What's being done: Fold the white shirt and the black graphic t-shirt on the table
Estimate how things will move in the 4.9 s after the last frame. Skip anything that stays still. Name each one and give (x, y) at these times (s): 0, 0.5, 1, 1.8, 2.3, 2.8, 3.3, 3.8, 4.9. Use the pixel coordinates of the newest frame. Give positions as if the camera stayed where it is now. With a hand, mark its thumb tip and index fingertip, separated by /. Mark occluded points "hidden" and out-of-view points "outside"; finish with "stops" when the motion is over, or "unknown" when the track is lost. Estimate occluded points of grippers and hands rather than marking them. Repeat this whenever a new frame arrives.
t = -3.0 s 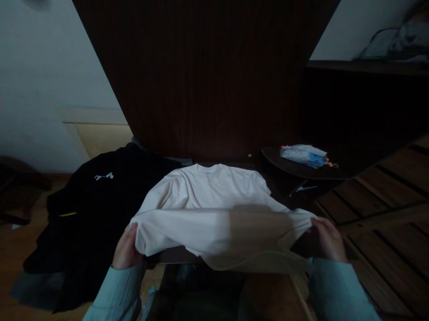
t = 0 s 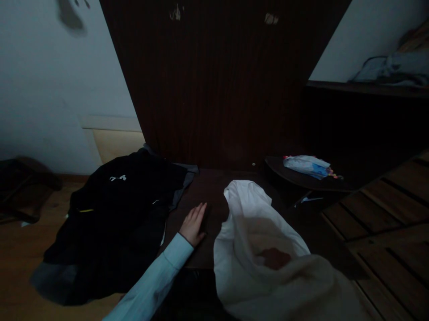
white t-shirt: hidden (297, 276) (214, 211) (213, 217) (223, 225) (220, 224) (215, 225) (221, 228) (218, 218)
left hand: (203, 233)/(208, 206) (213, 241)/(213, 244) (176, 177)/(168, 160) (180, 228)/(184, 217) (184, 201)/(181, 193) (187, 230)/(189, 216) (171, 250)/(178, 241) (158, 254)/(165, 245) (205, 200)/(204, 193)

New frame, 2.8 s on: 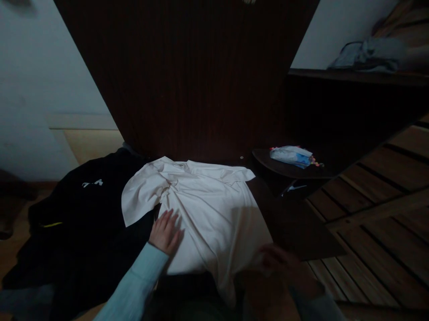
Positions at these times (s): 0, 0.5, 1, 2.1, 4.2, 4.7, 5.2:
white t-shirt: (209, 221) (205, 222) (211, 224) (208, 215) (204, 220) (204, 213) (204, 217)
left hand: (176, 231)/(177, 216) (159, 254)/(166, 243) (145, 259)/(153, 248) (194, 198)/(193, 190) unknown
right hand: (263, 256)/(257, 255) (254, 217)/(253, 216) (274, 222)/(272, 224) (223, 172)/(227, 164) (227, 197)/(234, 188) (243, 173)/(242, 171) (244, 169)/(245, 168)

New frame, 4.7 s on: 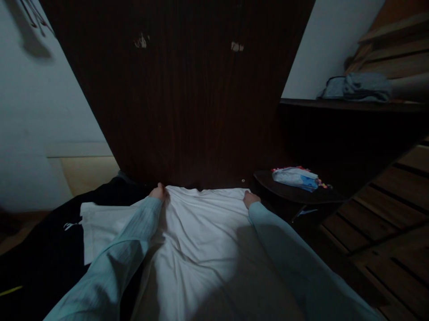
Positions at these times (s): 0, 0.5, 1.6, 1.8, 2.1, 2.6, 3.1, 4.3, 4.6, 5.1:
white t-shirt: (206, 250) (206, 257) (201, 272) (205, 266) (200, 268) (198, 268) (195, 268) (174, 276) (169, 282) (200, 276)
left hand: (165, 189)/(162, 187) (165, 206)/(167, 202) outside outside/(115, 307) (119, 262)/(102, 246) unknown
right hand: (247, 198)/(246, 195) (248, 194)/(249, 193) (236, 226)/(235, 222) (236, 226)/(235, 223) (237, 226)/(234, 223) (224, 238)/(222, 222) (212, 244)/(211, 235) unknown

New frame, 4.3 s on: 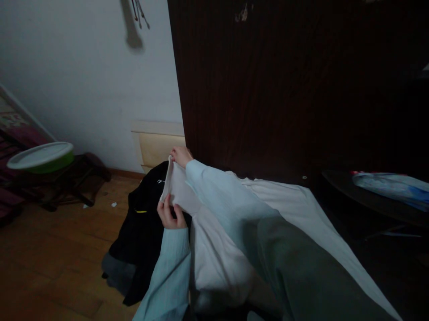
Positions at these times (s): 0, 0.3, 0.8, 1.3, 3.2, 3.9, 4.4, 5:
white t-shirt: (241, 241) (237, 244) (263, 250) (260, 246) (250, 238) (250, 240) (250, 242) (247, 239)
left hand: (174, 204)/(167, 194) (160, 195)/(158, 183) (224, 235)/(229, 230) (225, 247)/(230, 241) unknown

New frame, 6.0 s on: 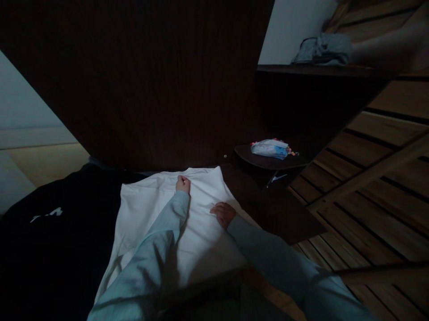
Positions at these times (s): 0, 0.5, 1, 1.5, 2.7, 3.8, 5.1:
left hand: (186, 181)/(187, 180) (187, 182)/(188, 179) (183, 187)/(185, 186) (185, 186)/(184, 185) (185, 189)/(188, 188) (170, 222)/(170, 217) (178, 205)/(180, 198)

